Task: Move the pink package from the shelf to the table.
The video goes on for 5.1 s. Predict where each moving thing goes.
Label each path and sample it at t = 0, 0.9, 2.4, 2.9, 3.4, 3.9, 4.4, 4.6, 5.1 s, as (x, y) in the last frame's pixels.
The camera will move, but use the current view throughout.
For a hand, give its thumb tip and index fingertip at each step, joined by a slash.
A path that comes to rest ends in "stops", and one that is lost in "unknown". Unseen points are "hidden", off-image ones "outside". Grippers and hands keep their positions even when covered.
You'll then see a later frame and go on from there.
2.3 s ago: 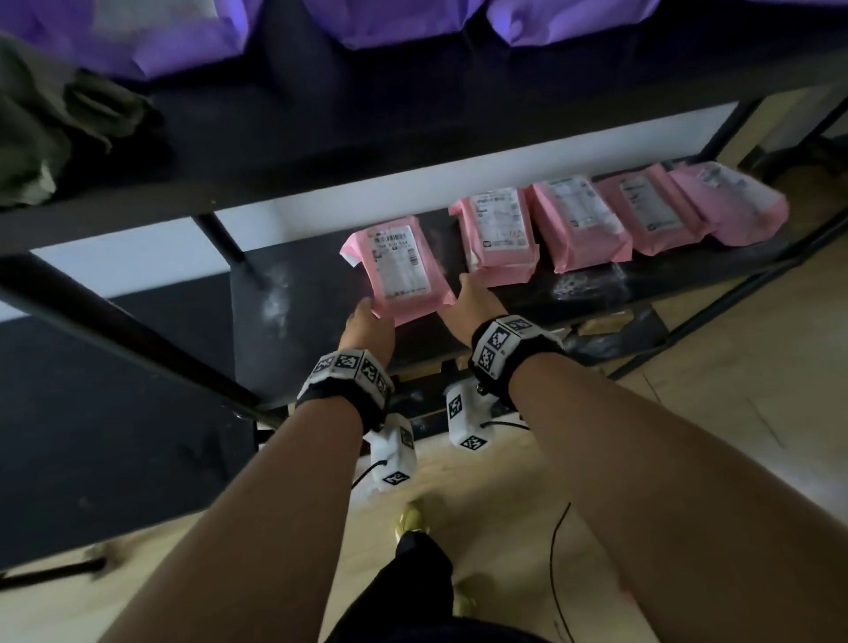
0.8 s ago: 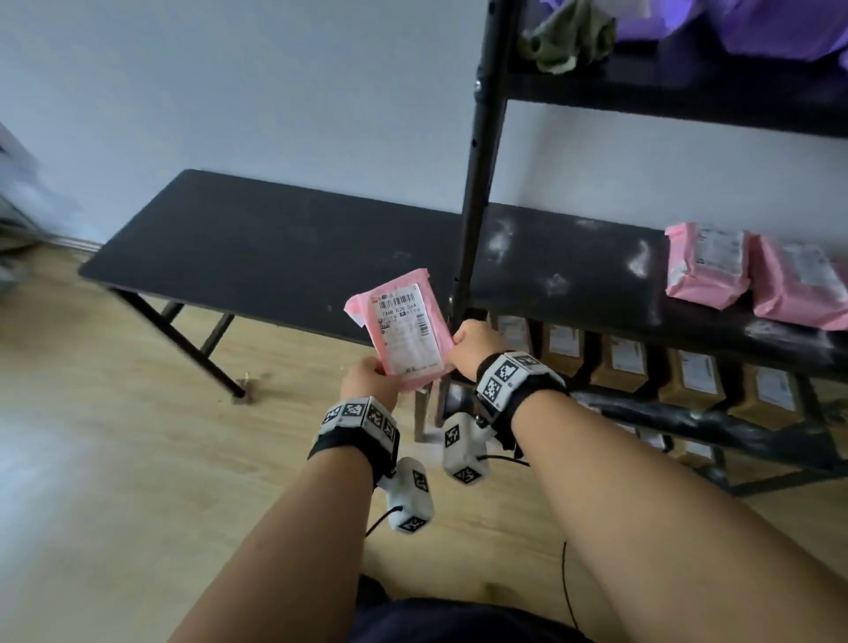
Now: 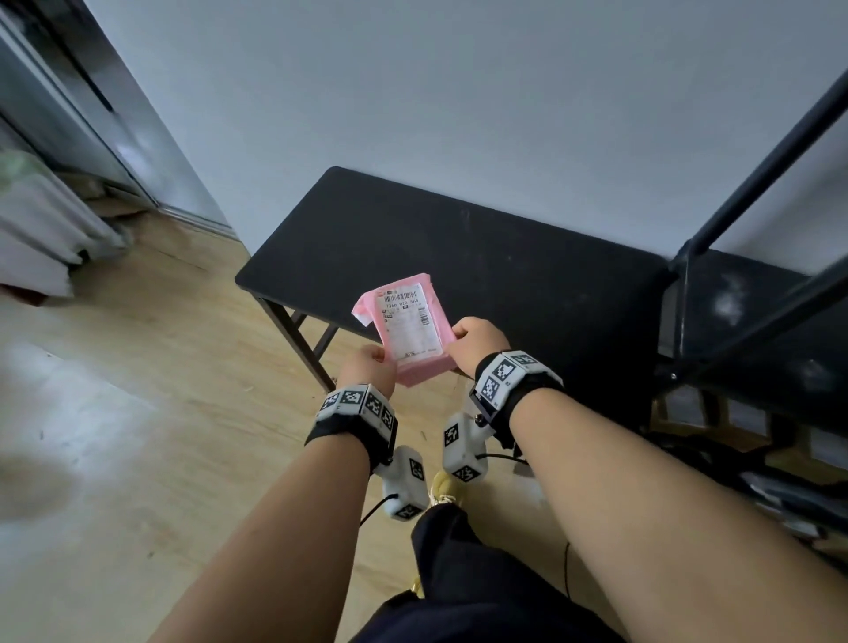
pink package with white label: (409, 327) (367, 225) (362, 199) stops
pink package with white label: outside outside outside outside outside outside outside outside (718, 389)
left hand: (387, 355)/(395, 359) (340, 234)/(350, 237) (632, 408)/(651, 387) outside outside outside outside outside (738, 428)/(714, 445)
right hand: (455, 344)/(449, 345) (389, 227)/(389, 236) (710, 468)/(729, 462) outside outside outside outside outside (803, 462)/(803, 439)

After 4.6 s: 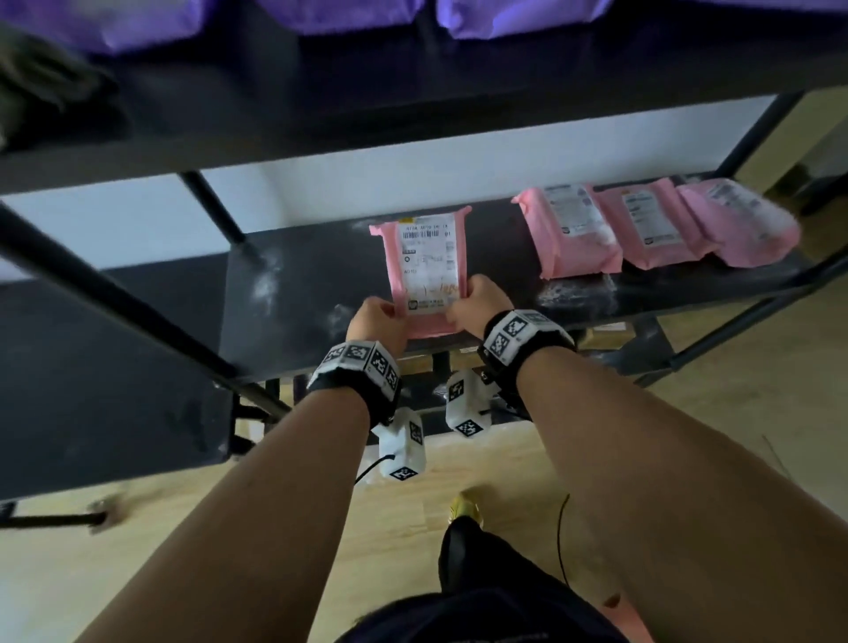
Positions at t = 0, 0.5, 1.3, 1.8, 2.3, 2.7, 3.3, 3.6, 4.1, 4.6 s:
pink package with white label: (427, 270) (210, 405) outside outside outside outside stops
left hand: (400, 313)/(396, 316) (143, 469)/(147, 491) outside outside outside outside (5, 382)/(35, 367) (156, 441)/(176, 438) (348, 420)/(354, 413) (500, 324)/(499, 326)
right hand: (439, 310)/(454, 298) (218, 465)/(234, 434) outside outside outside outside (66, 391)/(100, 370) (236, 445)/(262, 435) (423, 455)/(435, 445) (583, 361)/(584, 369)

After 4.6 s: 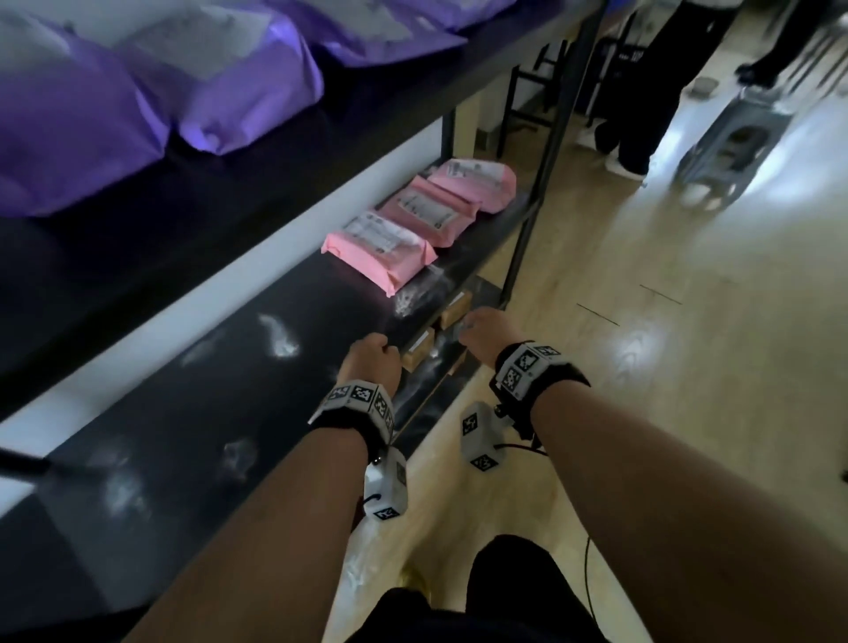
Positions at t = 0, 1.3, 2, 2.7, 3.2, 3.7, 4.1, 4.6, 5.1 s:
pink package with white label: (380, 249) (345, 287) outside outside outside outside outside outside outside
left hand: (390, 348)/(389, 351) (382, 313)/(380, 319) outside outside outside outside outside outside (281, 628)/(278, 586)
right hand: (464, 332)/(468, 337) (410, 285)/(406, 273) outside/(313, 637) outside outside outside outside outside (360, 580)/(376, 535)

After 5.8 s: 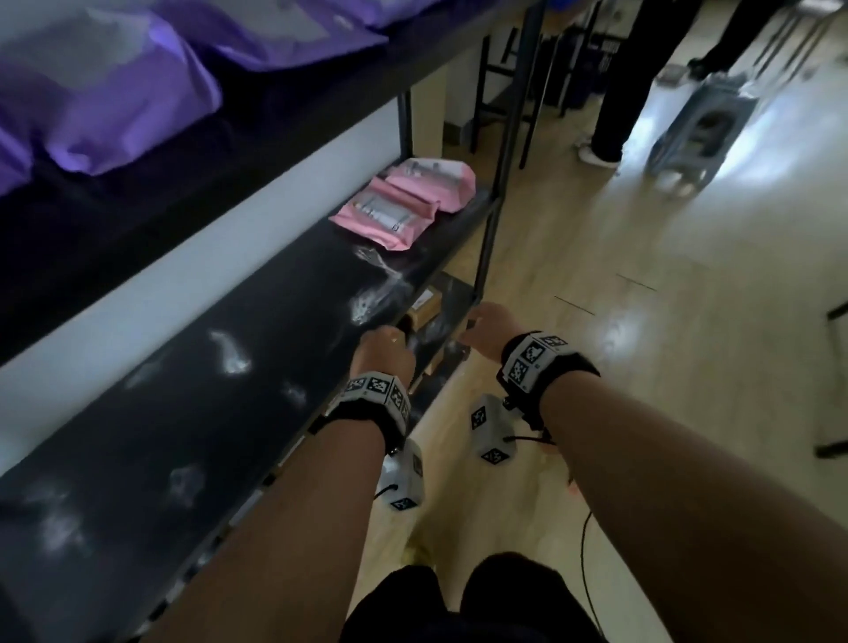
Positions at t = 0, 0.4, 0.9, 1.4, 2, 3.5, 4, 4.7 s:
pink package with white label: (386, 213) (386, 213) (376, 226) (378, 243) (325, 321) outside outside outside
left hand: (402, 348)/(398, 336) (404, 275)/(407, 268) (390, 239)/(387, 245) (411, 242)/(403, 246) (353, 346)/(351, 349) outside outside outside
right hand: (460, 335)/(468, 328) (458, 256)/(460, 252) (421, 207)/(415, 191) (422, 215)/(419, 215) (380, 299)/(382, 312) outside outside outside

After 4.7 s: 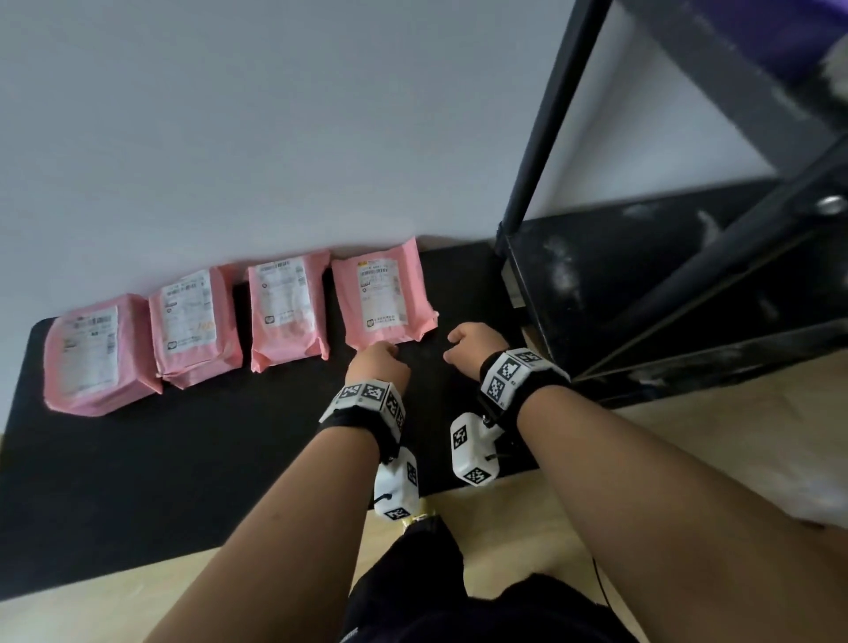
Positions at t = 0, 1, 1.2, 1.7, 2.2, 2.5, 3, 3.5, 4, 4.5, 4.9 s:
pink package with white label: outside outside outside outside outside outside outside outside (836, 360) (644, 479) (476, 461)
left hand: (392, 367)/(393, 347) (838, 469)/(823, 441) outside outside outside outside outside outside outside (685, 535)/(673, 545) (507, 520)/(488, 518)
right hand: (454, 352)/(452, 345) outside outside outside outside outside outside outside outside (690, 457)/(677, 460) (511, 439)/(520, 447)

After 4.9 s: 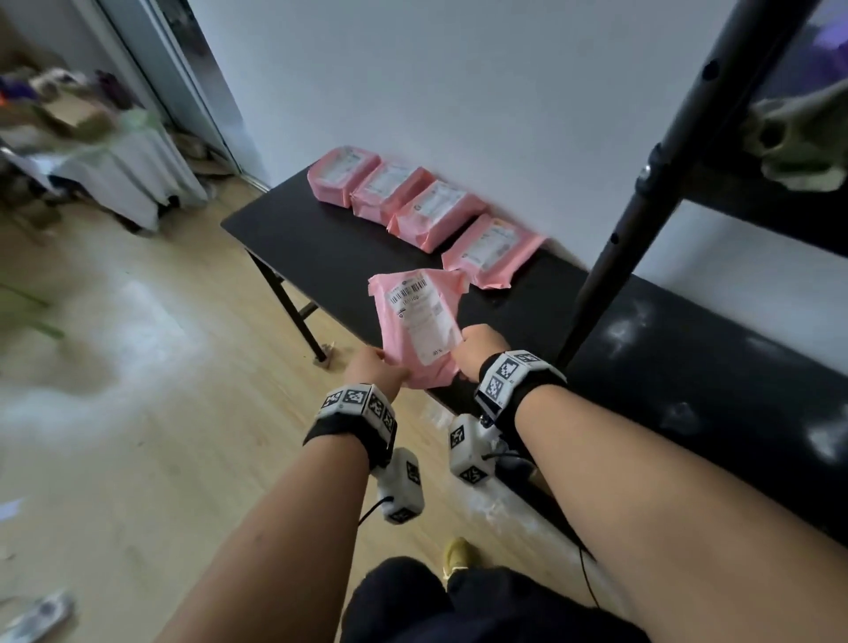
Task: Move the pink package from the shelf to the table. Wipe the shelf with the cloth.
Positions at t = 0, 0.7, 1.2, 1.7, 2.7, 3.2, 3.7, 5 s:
pink package with white label: (420, 323) (484, 244) (539, 251) (537, 254) (539, 277) stops
crumpled olive green cloth: (799, 139) (799, 139) (799, 139) (799, 139) (799, 139) (799, 139) (794, 116) outside
left hand: (403, 372)/(398, 367) (455, 275)/(452, 275) (507, 269)/(511, 270) (500, 268)/(506, 257) (481, 367)/(490, 343) (572, 342)/(583, 301) (603, 236)/(631, 191) outside
right hand: (453, 341)/(456, 359) (508, 273)/(499, 282) (567, 277)/(562, 284) (553, 280)/(571, 281) (540, 401)/(541, 394) (745, 401)/(736, 367) outside outside

